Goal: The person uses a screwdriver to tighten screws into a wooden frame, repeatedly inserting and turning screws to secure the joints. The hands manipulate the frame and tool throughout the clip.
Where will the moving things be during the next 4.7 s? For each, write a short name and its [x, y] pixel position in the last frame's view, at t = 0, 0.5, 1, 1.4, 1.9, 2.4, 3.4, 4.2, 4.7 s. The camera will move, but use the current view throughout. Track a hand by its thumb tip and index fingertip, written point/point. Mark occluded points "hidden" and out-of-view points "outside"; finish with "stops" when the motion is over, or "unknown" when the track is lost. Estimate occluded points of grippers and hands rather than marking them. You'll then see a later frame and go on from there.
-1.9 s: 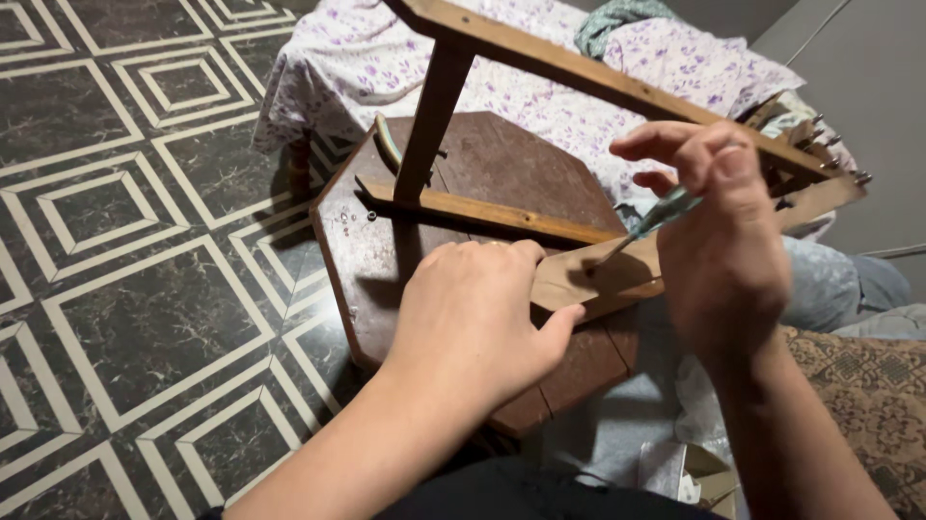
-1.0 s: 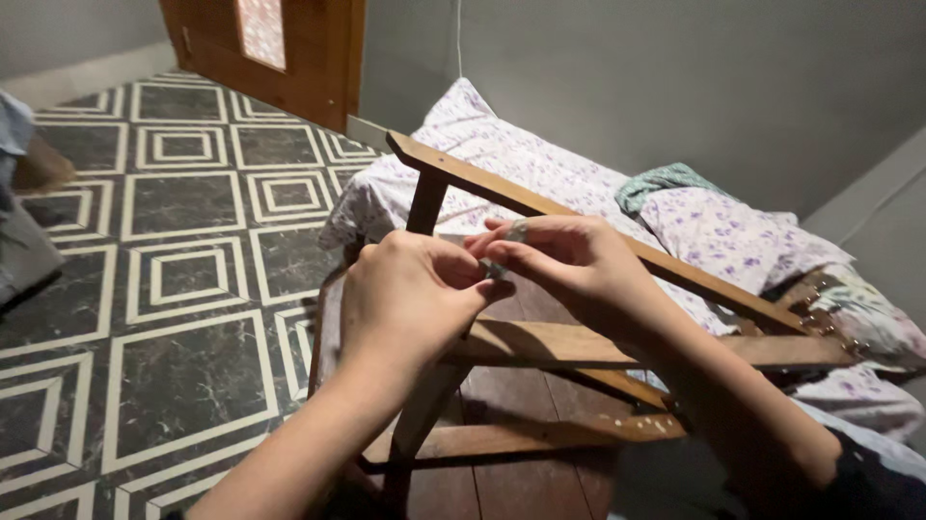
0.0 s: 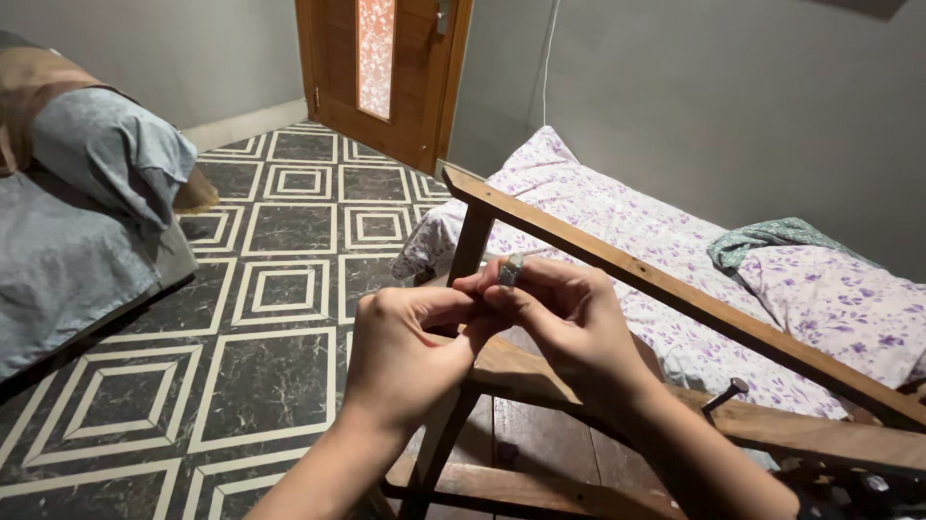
small screwdriver with translucent green handle: [505, 277] [524, 283] [598, 333] [544, 370] [501, 361] [480, 351] [474, 361] [520, 370] [518, 358]
left hand: [496, 313]/[494, 302] [492, 329]/[498, 309] [459, 311]/[475, 296] [466, 449]/[456, 356] [445, 428]/[445, 362] [435, 423]/[438, 367] [440, 438]/[436, 385] [436, 434]/[442, 377] [439, 439]/[446, 381]
right hand: [496, 296]/[475, 290] [523, 288]/[507, 279] [641, 312]/[624, 313] [569, 352]/[556, 337] [500, 358]/[494, 336] [482, 345]/[481, 320] [462, 365]/[470, 341] [527, 365]/[529, 343] [526, 361]/[512, 310]

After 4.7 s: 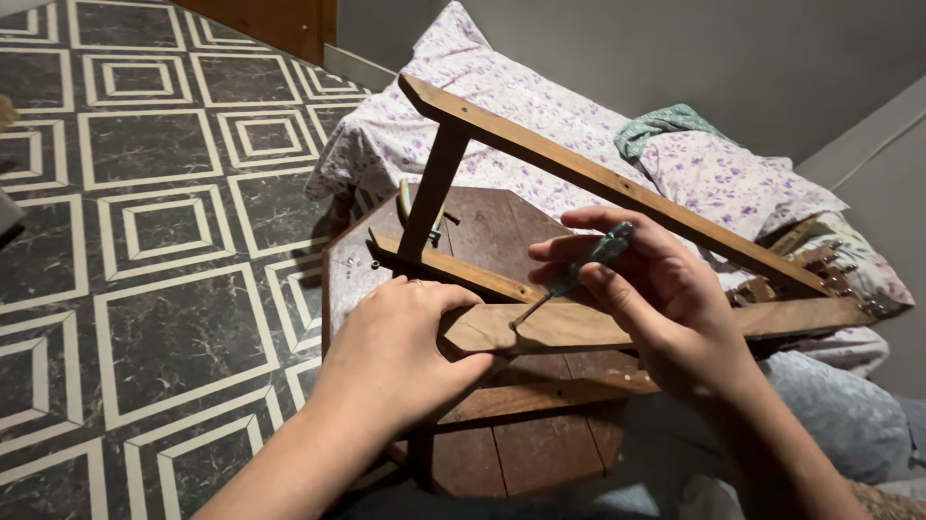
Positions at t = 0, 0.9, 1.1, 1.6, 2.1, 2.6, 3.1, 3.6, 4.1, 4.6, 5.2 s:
small screwdriver with translucent green handle: [579, 272] [575, 251] [582, 234] [565, 211] [558, 207] [564, 217] [575, 228] [636, 220] [614, 418] [528, 339] [528, 334]
left hand: [486, 359]/[475, 301] [567, 289]/[570, 257] [558, 265]/[583, 223] [551, 255]/[553, 249] [539, 253]/[557, 235] [532, 259]/[558, 240] [553, 274]/[581, 269] [539, 176]/[567, 216] [483, 347]/[469, 268] [506, 316]/[492, 263] [495, 317]/[492, 272]
right hand: [590, 274]/[566, 223] [590, 276]/[563, 238] [594, 265]/[566, 232] [588, 224]/[559, 193] [571, 224]/[550, 184] [582, 240]/[567, 199] [584, 245]/[567, 221] [674, 199]/[658, 184] [599, 435]/[589, 429] [482, 348]/[489, 327] [472, 349]/[481, 325]

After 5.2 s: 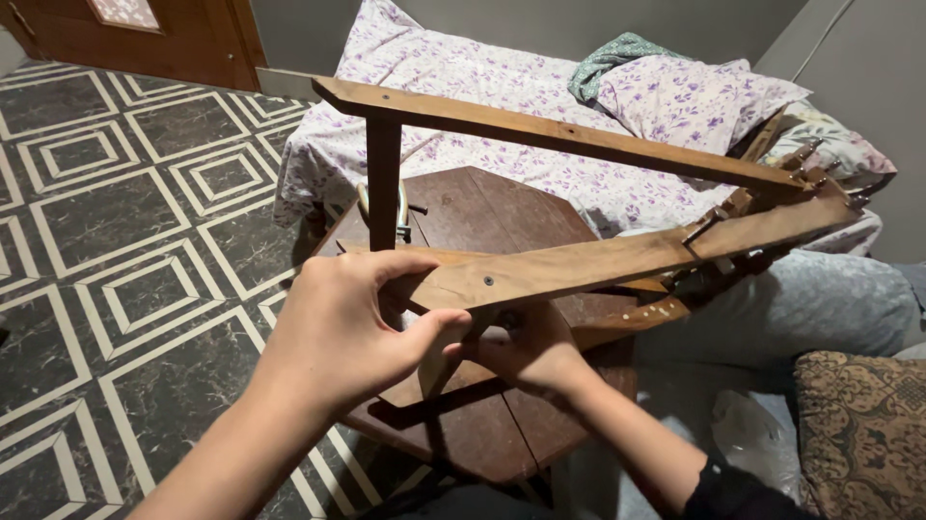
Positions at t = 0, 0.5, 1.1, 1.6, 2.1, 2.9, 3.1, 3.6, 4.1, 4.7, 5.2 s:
small screwdriver with translucent green handle: [506, 321] hidden hidden hidden [664, 257] [537, 221] [538, 220] [535, 218] [507, 208] [506, 212] [506, 205]
left hand: [456, 318]/[446, 271] [466, 333]/[427, 280] [454, 343]/[417, 287] [450, 337]/[417, 278] [480, 336]/[435, 277] [490, 329]/[452, 278] [485, 326]/[453, 276] [481, 321]/[457, 272] [491, 263]/[488, 234] [519, 243]/[512, 248] [513, 250]/[524, 232]
right hand: [453, 350]/[458, 323] [448, 354]/[470, 337] [452, 345]/[464, 325] [548, 364]/[552, 339] [673, 215]/[647, 196] [547, 199]/[531, 195] [542, 208]/[526, 196] [528, 218]/[514, 203] [514, 229]/[492, 211] [516, 230]/[494, 210] [520, 215]/[475, 172]

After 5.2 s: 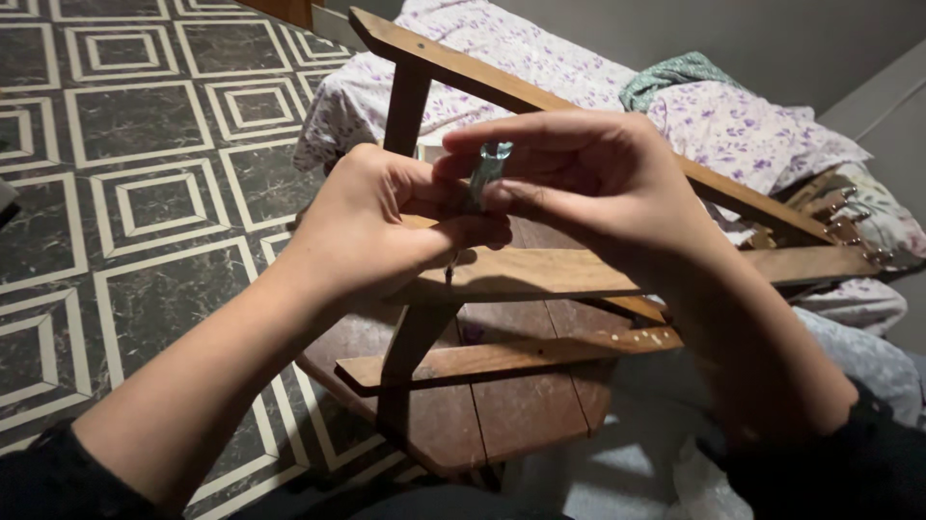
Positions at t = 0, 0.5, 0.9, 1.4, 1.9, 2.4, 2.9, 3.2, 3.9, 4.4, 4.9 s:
small screwdriver with translucent green handle: [483, 182] [480, 178] [486, 184] [506, 202] [533, 217] [524, 218] [508, 212] [511, 203] [511, 231] [530, 244] [505, 250]
left hand: [484, 232]/[500, 217] [484, 232]/[498, 221] [473, 237]/[497, 220] [478, 253]/[510, 250] [408, 112]/[468, 119] [414, 120]/[474, 118] [451, 154]/[488, 144] [477, 209]/[506, 195] [409, 243]/[400, 191] [456, 305]/[410, 273] [440, 310]/[400, 288]
right hand: [490, 195]/[452, 138] [469, 204]/[449, 175] [475, 207]/[454, 171] [491, 218]/[487, 183] [558, 196]/[556, 172] [533, 205]/[535, 177] [495, 217]/[497, 186] [491, 222]/[486, 188] [542, 236]/[545, 207] [604, 224]/[577, 213] [520, 259]/[536, 227]

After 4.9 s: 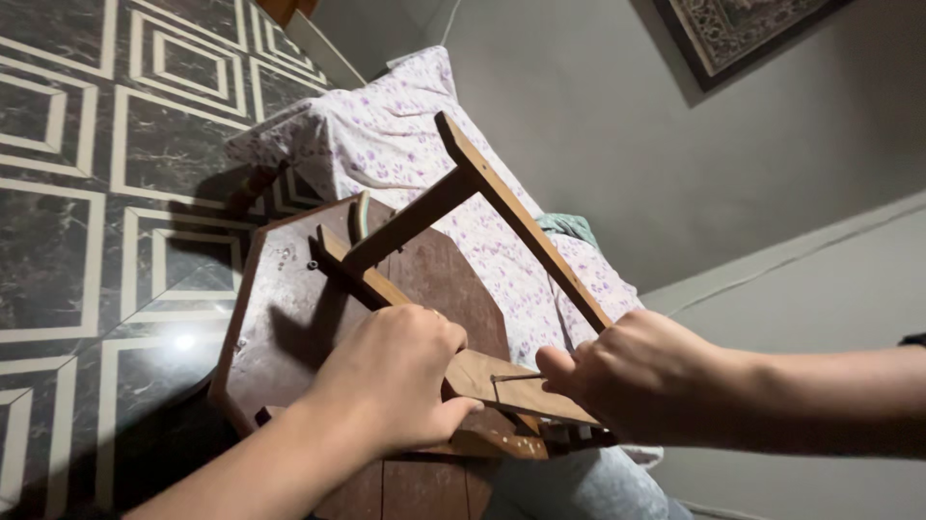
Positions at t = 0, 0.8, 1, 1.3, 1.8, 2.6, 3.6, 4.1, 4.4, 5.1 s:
small screwdriver with translucent green handle: [538, 376] [522, 380] [515, 379] [515, 382] [516, 380] [517, 372] [605, 392] [685, 428] [739, 464] [783, 487]
left hand: [469, 406]/[436, 372] [457, 398]/[433, 359] [453, 401]/[429, 359] [454, 403]/[428, 364] [458, 405]/[431, 362] [459, 396]/[431, 353] [480, 387]/[468, 338] [524, 395]/[498, 333] [531, 410]/[503, 343] [491, 404]/[465, 295]
right hand: [552, 389]/[570, 368] [524, 396]/[554, 397] [539, 403]/[539, 401] [521, 385]/[566, 423] [528, 374]/[579, 384] [518, 362]/[550, 401] [619, 372]/[600, 390] [737, 427]/[728, 433] [806, 464]/[793, 475] [821, 513]/[808, 505]

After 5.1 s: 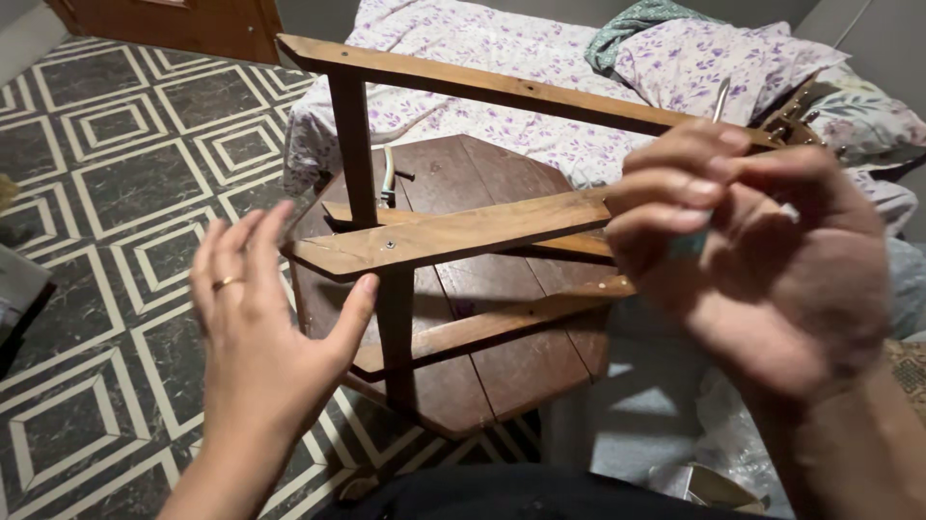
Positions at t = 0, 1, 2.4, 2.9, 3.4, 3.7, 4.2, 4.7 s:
small screwdriver with translucent green handle: [705, 173] [618, 375] hidden [530, 79] [350, 41] [339, 45] stops
left hand: [372, 295]/[277, 219] [415, 343]/[399, 330] [273, 307]/[284, 303] [222, 89]/[237, 69] [282, 118]/[283, 69] [291, 124]/[300, 97] [294, 132]/[305, 106] [292, 132]/[306, 104]
right hand: [759, 171]/[768, 171] [620, 375]/[600, 376] [846, 278]/[851, 277] [519, 80]/[531, 77] [348, 42]/[355, 35] [333, 57]/[336, 49] [335, 57]/[340, 37] [329, 64]/[334, 48]

